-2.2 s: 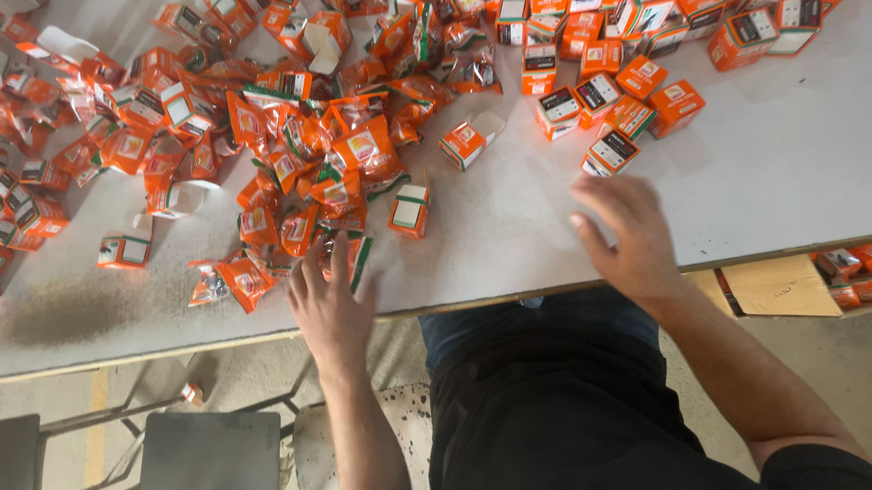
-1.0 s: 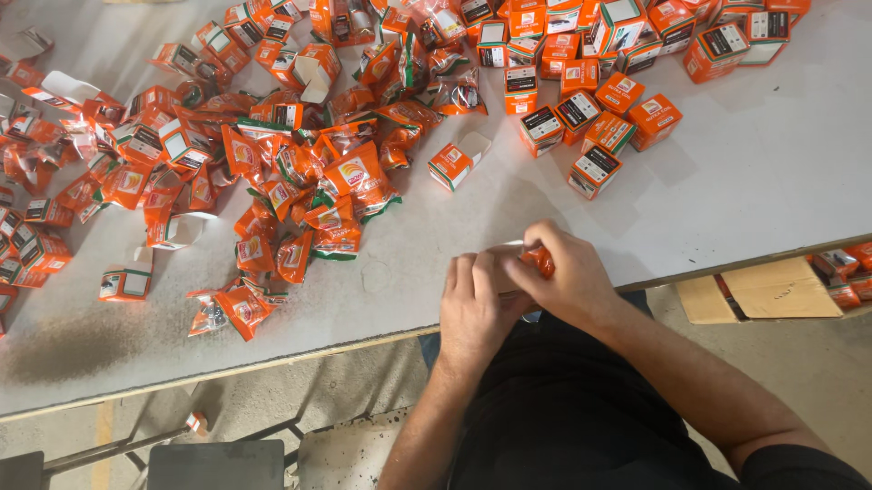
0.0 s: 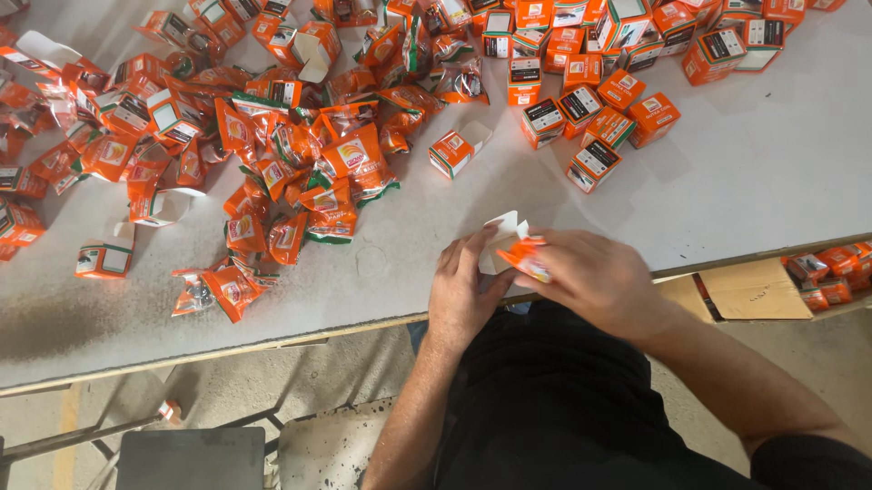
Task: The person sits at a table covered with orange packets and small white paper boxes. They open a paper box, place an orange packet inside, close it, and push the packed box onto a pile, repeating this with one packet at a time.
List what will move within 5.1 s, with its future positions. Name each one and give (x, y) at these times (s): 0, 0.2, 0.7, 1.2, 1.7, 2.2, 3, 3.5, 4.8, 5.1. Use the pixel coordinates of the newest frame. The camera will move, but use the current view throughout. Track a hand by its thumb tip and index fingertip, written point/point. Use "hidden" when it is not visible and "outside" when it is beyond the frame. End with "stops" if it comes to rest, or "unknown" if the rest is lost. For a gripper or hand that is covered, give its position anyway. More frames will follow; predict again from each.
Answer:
small orange paper box: (501, 248) (497, 247) (507, 245) (502, 237) (498, 233) (514, 258) (522, 236) (549, 159) stops
small orange paper box: (452, 152) (452, 152) (452, 152) (452, 152) (452, 152) (452, 152) (452, 152) (452, 152) (483, 219) (492, 263)
orange plastic packet: (525, 257) (502, 243) (513, 252) hidden hidden hidden hidden hidden hidden hidden
orange plastic packet: (331, 223) (331, 223) (331, 223) (331, 223) (331, 223) (331, 223) (331, 223) (452, 242) hidden (537, 248)
left hand: (512, 274)/(489, 227) (506, 277)/(487, 231) (521, 271)/(501, 239) (504, 272)/(499, 241) (497, 265)/(495, 240) (516, 278)/(493, 257) (489, 282)/(495, 257) (445, 254)/(435, 246) (487, 240)/(483, 192) (505, 282)/(480, 252)
right hand: (529, 283)/(543, 249) (518, 277)/(500, 256) (531, 248)/(508, 229) (518, 264)/(506, 227) (509, 269)/(499, 223) (529, 263)/(506, 246) (543, 255)/(523, 235) (509, 283)/(512, 213) (546, 224)/(542, 207) (507, 254)/(517, 217)

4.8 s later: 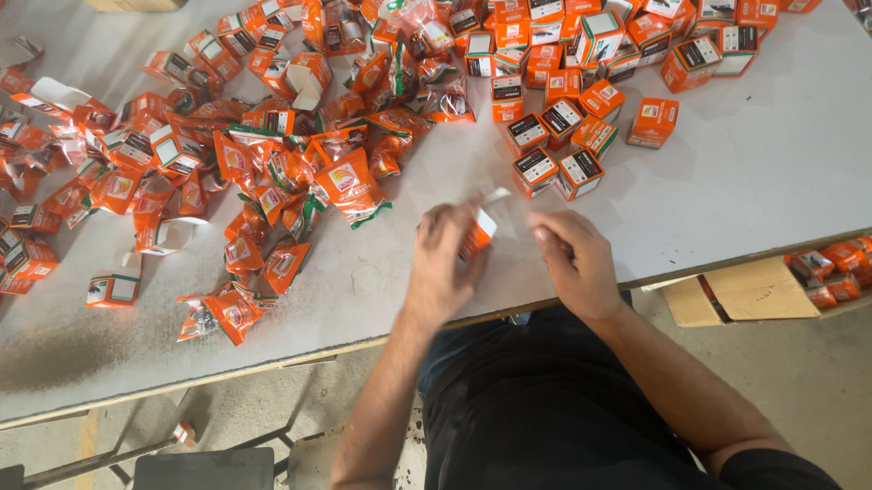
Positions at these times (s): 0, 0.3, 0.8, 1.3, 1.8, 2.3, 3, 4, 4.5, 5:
small orange paper box: (476, 233) (486, 276) (491, 274) (498, 265) (488, 256) (502, 262) (504, 254) (511, 258) stops
orange plastic packet: hidden (528, 260) (518, 255) (546, 239) (504, 251) (503, 269) hidden hidden hidden hidden
left hand: (481, 253)/(473, 207) (501, 294)/(474, 265) (464, 297)/(473, 276) (509, 290)/(483, 251) (505, 291)/(481, 233) (516, 288)/(500, 246) (507, 293)/(502, 264) (510, 288)/(502, 272) (513, 287)/(490, 275) (503, 296)/(505, 277)
right hand: (538, 234)/(533, 218) (500, 266)/(508, 229) (506, 260)/(502, 239) (533, 261)/(549, 209) (532, 286)/(500, 261) (510, 256)/(515, 239) (512, 286)/(507, 251) (517, 259)/(510, 231) (517, 279)/(509, 260) (532, 283)/(514, 268)

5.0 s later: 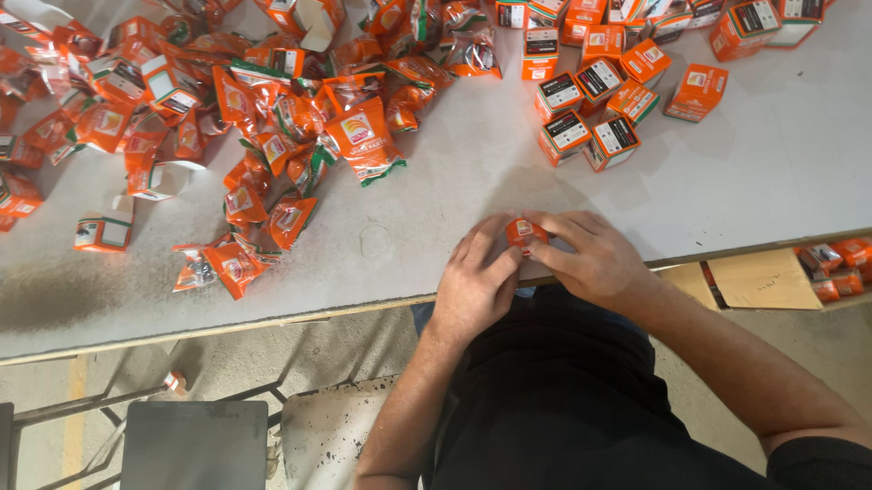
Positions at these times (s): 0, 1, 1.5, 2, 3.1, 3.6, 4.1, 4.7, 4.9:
small orange paper box: (525, 235) (576, 157) stops
small orange paper box: (102, 234) (102, 234) (112, 229) (430, 244) (503, 238) (494, 233) (508, 236) stops
orange plastic packet: (234, 265) (379, 246) (442, 250) (514, 253) (559, 223) (505, 216) (512, 241) (520, 245) hidden
left hand: (513, 268)/(518, 249) (385, 269)/(379, 249) (122, 214)/(71, 193) (412, 259)/(396, 229) (516, 268)/(487, 222) (518, 264)/(493, 200) (523, 265)/(503, 227) (510, 268)/(509, 242) (512, 267)/(508, 242)
right hand: (545, 257)/(529, 240) (431, 284)/(413, 226) (476, 256)/(466, 235) (484, 266)/(496, 224) (533, 243)/(558, 213) (538, 262)/(513, 228) (523, 237)/(520, 221) (518, 265)/(525, 224) (522, 266)/(521, 227)

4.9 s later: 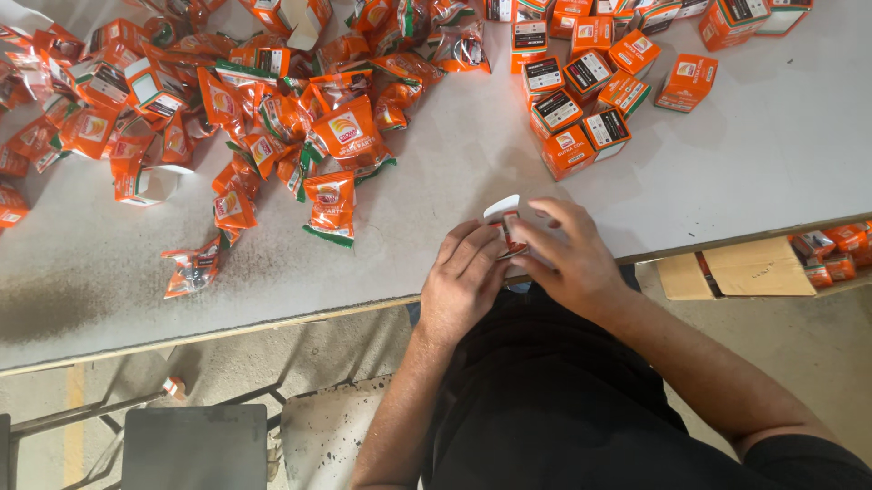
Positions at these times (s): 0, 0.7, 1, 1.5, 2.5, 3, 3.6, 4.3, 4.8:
small orange paper box: (507, 233) (513, 239) (511, 239) (612, 96) (609, 74) stops
small orange paper box: (140, 185) (140, 185) (140, 185) (140, 185) (167, 183) (477, 234) (501, 245) (504, 226) (507, 232)
orange plastic packet: (328, 207) (328, 207) (328, 207) (332, 202) (505, 251) (515, 236) (527, 234) (543, 230) (514, 241)
left hand: (507, 263)/(503, 238) (510, 266)/(484, 240) (510, 266)/(501, 243) (386, 227)/(356, 198) (166, 192)/(150, 157) (466, 265)/(452, 232) (513, 286)/(497, 235) (515, 255)/(497, 202) (520, 258)/(506, 214)
right hand: (517, 261)/(515, 222) (517, 254)/(513, 231) (517, 266)/(512, 243) (594, 130)/(596, 116) (471, 260)/(487, 241) (486, 243)/(494, 197) (528, 224)/(533, 219) (549, 250)/(549, 220) (521, 227)/(519, 208)

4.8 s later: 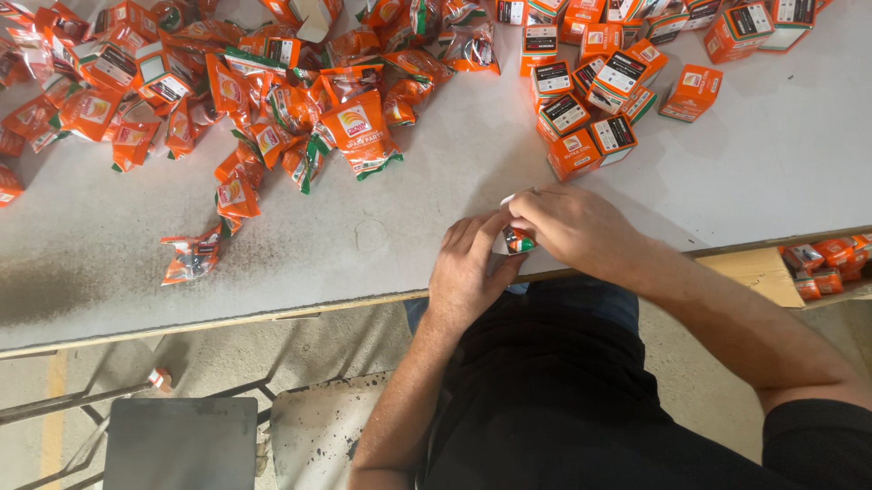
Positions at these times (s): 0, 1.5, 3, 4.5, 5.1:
small orange paper box: (511, 231) (516, 229) (601, 107) stops
small orange paper box: (317, 16) (317, 16) (317, 16) outside (482, 211)
orange plastic packet: (360, 132) (360, 132) (373, 146) hidden (522, 221)
left hand: (520, 259)/(510, 214) (517, 258)/(512, 235) (352, 146)/(358, 128) outside (458, 251)/(468, 232)
right hand: (523, 228)/(522, 210) (526, 243)/(525, 219) (586, 146)/(584, 121) (515, 232)/(497, 200) (493, 213)/(494, 182)

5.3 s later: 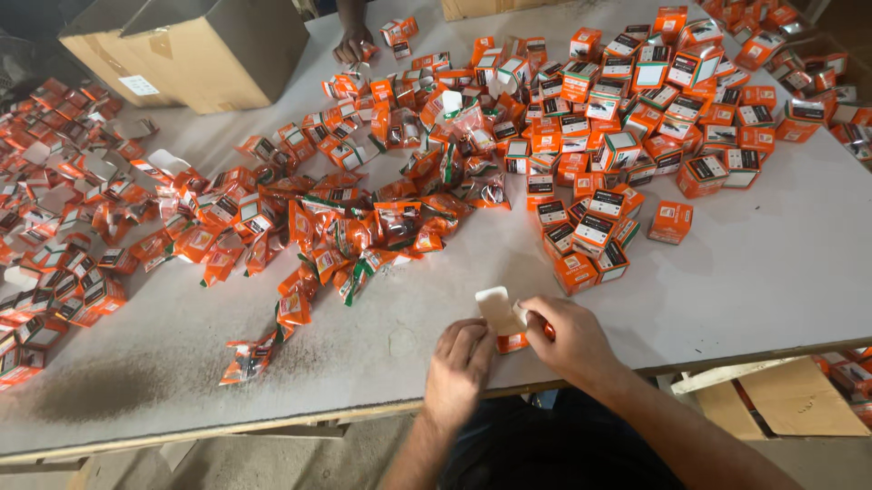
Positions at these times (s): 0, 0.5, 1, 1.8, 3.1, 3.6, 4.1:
small orange paper box: (505, 324) (509, 322) (510, 318) (517, 318) (524, 337) (521, 336) (586, 288)
orange plastic packet: (541, 327) (568, 330) (515, 336) hidden hidden hidden hidden
left hand: (497, 355)/(496, 332) (515, 343)/(493, 311) (515, 350)/(504, 306) (521, 358)/(511, 325) (528, 361)/(504, 344) (529, 363)/(519, 338) (585, 320)/(558, 226)
right hand: (528, 318)/(523, 301) (556, 363)/(551, 314) (524, 346)/(506, 324) (521, 349)/(513, 320) (527, 359)/(524, 332) (530, 357)/(528, 340) (600, 308)/(599, 264)

